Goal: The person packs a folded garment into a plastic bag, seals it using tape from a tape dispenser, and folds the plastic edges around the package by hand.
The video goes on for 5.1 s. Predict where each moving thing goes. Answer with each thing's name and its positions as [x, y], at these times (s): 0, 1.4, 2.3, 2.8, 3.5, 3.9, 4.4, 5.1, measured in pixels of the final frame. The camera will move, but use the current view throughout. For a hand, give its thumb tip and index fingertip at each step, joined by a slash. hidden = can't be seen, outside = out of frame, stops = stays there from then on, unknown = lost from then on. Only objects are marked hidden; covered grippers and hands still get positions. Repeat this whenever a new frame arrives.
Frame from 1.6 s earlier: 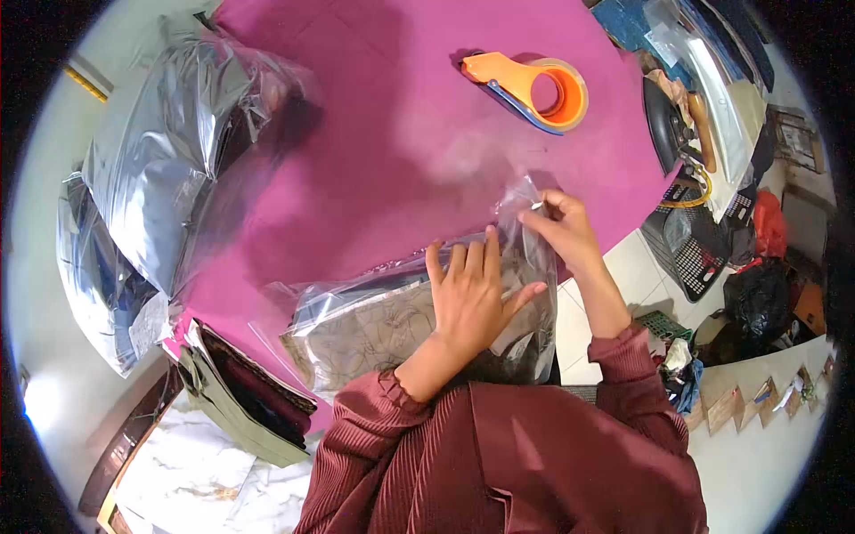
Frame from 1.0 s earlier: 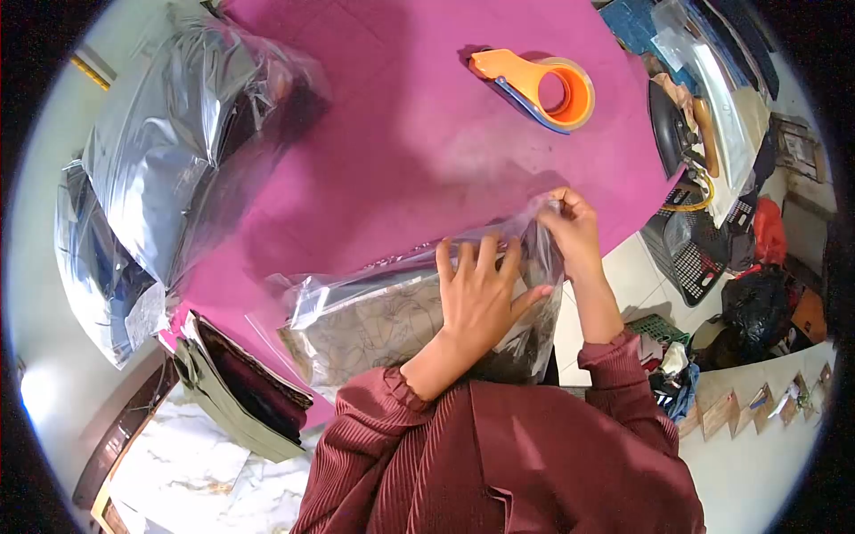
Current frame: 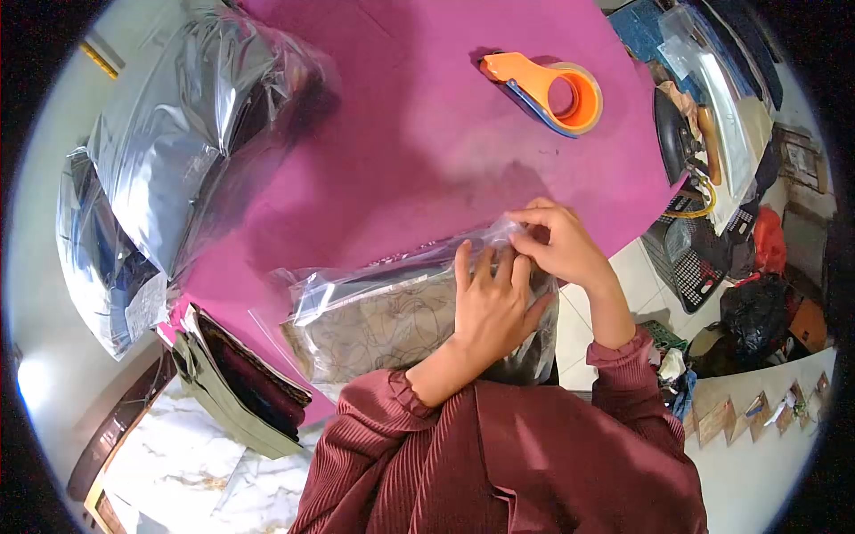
left hand: [539, 287]/[522, 261] [491, 227]/[495, 218] [508, 228]/[502, 225] [507, 235]/[495, 231] [518, 248]/[506, 230] [536, 270]/[515, 240] [512, 260]/[513, 226] [504, 251]/[506, 216]
right hand: [515, 238]/[510, 221] [522, 243]/[526, 227] [537, 231]/[540, 209] [538, 222]/[546, 207] [543, 225]/[553, 192] [527, 218]/[534, 186] [541, 255]/[553, 188] [553, 227]/[562, 187]

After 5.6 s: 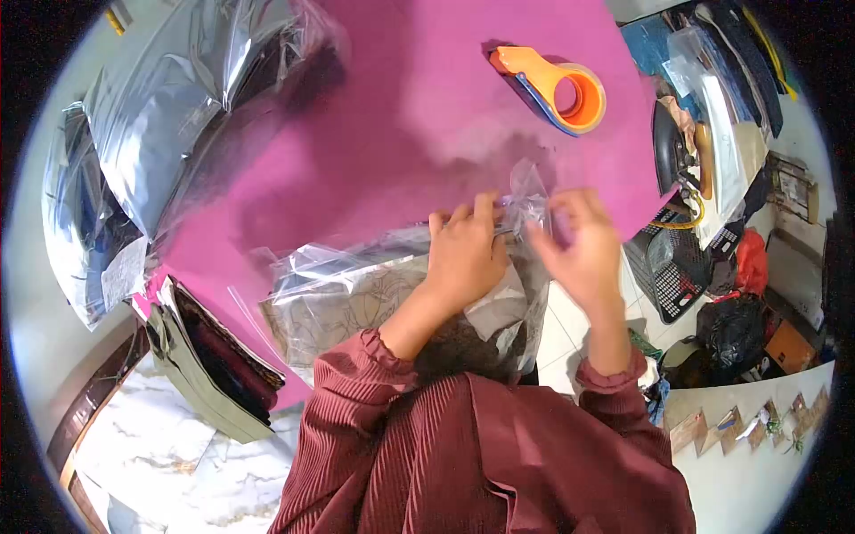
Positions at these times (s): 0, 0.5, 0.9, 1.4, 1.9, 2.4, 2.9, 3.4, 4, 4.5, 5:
left hand: [491, 239]/[491, 209] [485, 242]/[494, 211] [501, 239]/[501, 215] [507, 227]/[501, 213] [508, 221]/[502, 213] [505, 219]/[501, 207] [505, 223]/[507, 225] [518, 229]/[510, 221] [520, 237]/[508, 226] [502, 213]/[499, 205] [483, 275]/[448, 236]
right hand: [547, 224]/[555, 205] [564, 232]/[564, 213] [558, 213]/[559, 193] [552, 186]/[557, 173] [568, 186]/[564, 176] [558, 197]/[582, 151] [541, 196]/[570, 156] [571, 205]/[574, 187] [565, 190]/[556, 177] [520, 201]/[528, 185] [530, 192]/[537, 168]

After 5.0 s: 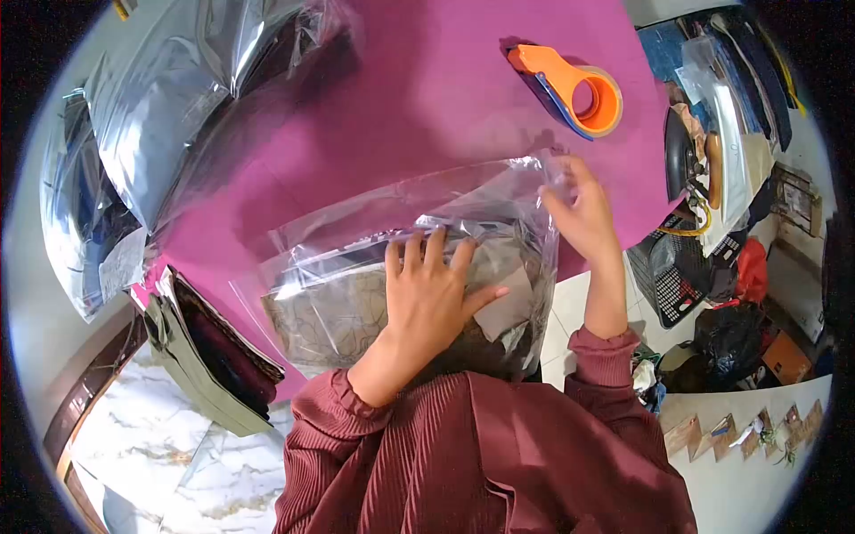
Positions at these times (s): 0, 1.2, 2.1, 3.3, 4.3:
folded garment in clear plastic bag: [409, 294] [403, 303] [409, 303] [408, 304] [382, 315]
orange and blue tape dispenser: [569, 92] [569, 92] [569, 92] [569, 92] [541, 73]
left hand: [494, 276]/[460, 236] [488, 299]/[435, 249] [326, 278]/[333, 267] [361, 266]/[361, 264] [363, 274]/[366, 254]
right hand: [544, 193]/[551, 169] [467, 221]/[463, 216] [478, 236]/[467, 228] [419, 248]/[424, 224] [567, 111]/[557, 50]

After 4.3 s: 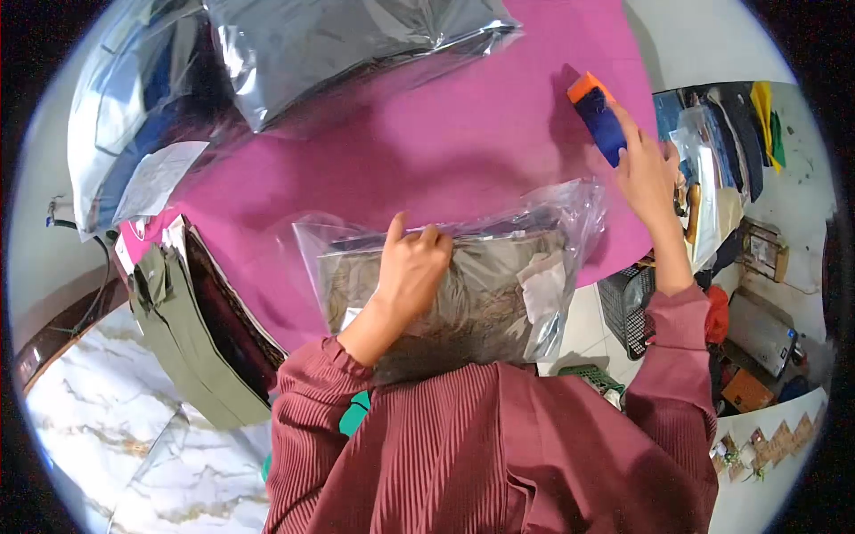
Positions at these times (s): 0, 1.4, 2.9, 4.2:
orange and blue tape dispenser: [604, 123] [525, 274] [577, 145] [577, 145]
left hand: [432, 251]/[438, 233] [436, 236]/[437, 239] [339, 261]/[322, 264] [308, 263]/[328, 236]
right hand: [616, 152]/[619, 111] [534, 248]/[529, 232] [457, 233]/[447, 229] [386, 264]/[370, 242]

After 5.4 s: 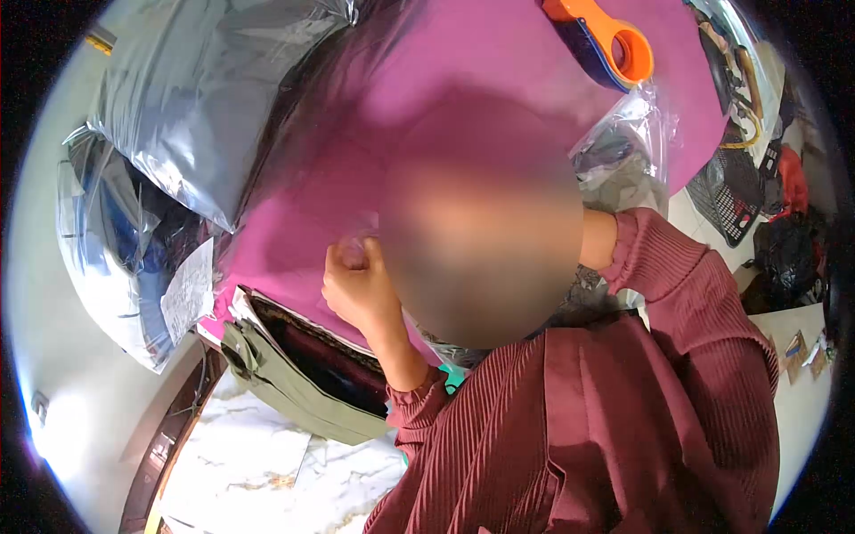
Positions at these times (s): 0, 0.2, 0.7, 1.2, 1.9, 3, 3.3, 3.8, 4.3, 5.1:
folded garment in clear plastic bag: [554, 254] [528, 262] [527, 262] [530, 259] [531, 258] [530, 258] [530, 257] [532, 256] stops
left hand: [365, 243]/[365, 262] [368, 239]/[365, 257] [372, 267]/[362, 263] [386, 242]/[370, 254] [374, 255]/[372, 251] [401, 270]/[407, 254] [406, 269]/[398, 247] [399, 271]/[390, 259] [391, 264]/[389, 261] [413, 271]/[416, 247]
right hand: [421, 238]/[414, 240] [417, 263]/[419, 257] [430, 280]/[416, 255] [440, 281]/[415, 248] [426, 280]/[407, 257] [430, 235]/[405, 219] [420, 241]/[410, 235] [403, 233]/[402, 231] [443, 257]/[429, 246] [454, 265]/[438, 249]

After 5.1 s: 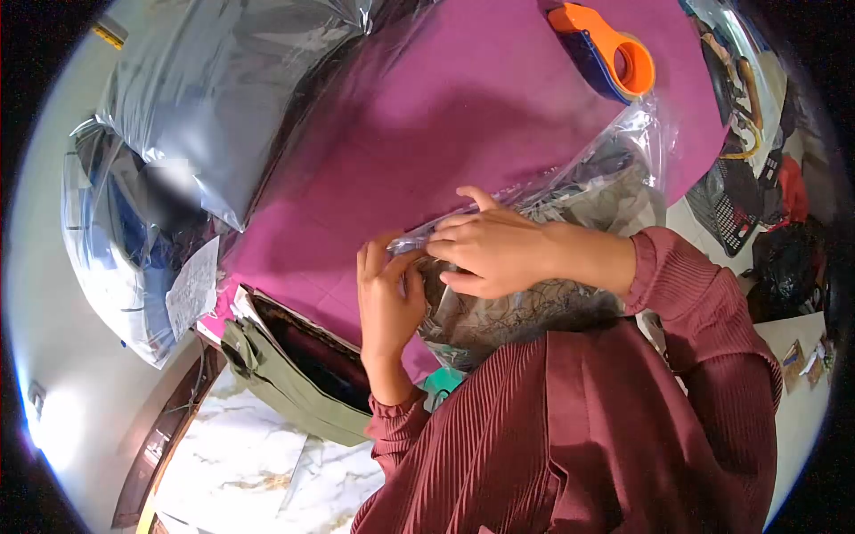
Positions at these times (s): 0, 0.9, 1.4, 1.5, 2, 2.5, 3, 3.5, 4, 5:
orange and blue tape dispenser: [605, 55] [488, 148] [471, 198] [471, 196] [441, 187] [489, 169] [616, 235] [649, 366] [636, 422] [612, 490]
left hand: [415, 275]/[418, 251] [431, 289]/[423, 260] [433, 299]/[422, 262] [433, 301]/[423, 261] [441, 306]/[417, 252] [429, 304]/[407, 260] [513, 311]/[457, 266] [590, 400]/[550, 434] [566, 406]/[558, 425] [523, 481]/[497, 481]
right hand: [456, 270]/[440, 254] [530, 166]/[479, 116] [470, 184]/[438, 184] [478, 185]/[446, 186] [440, 162]/[420, 161] [486, 140]/[465, 140] [657, 197]/[600, 162] [695, 356]/[653, 301] [675, 420]/[647, 367] [651, 493]/[626, 495]

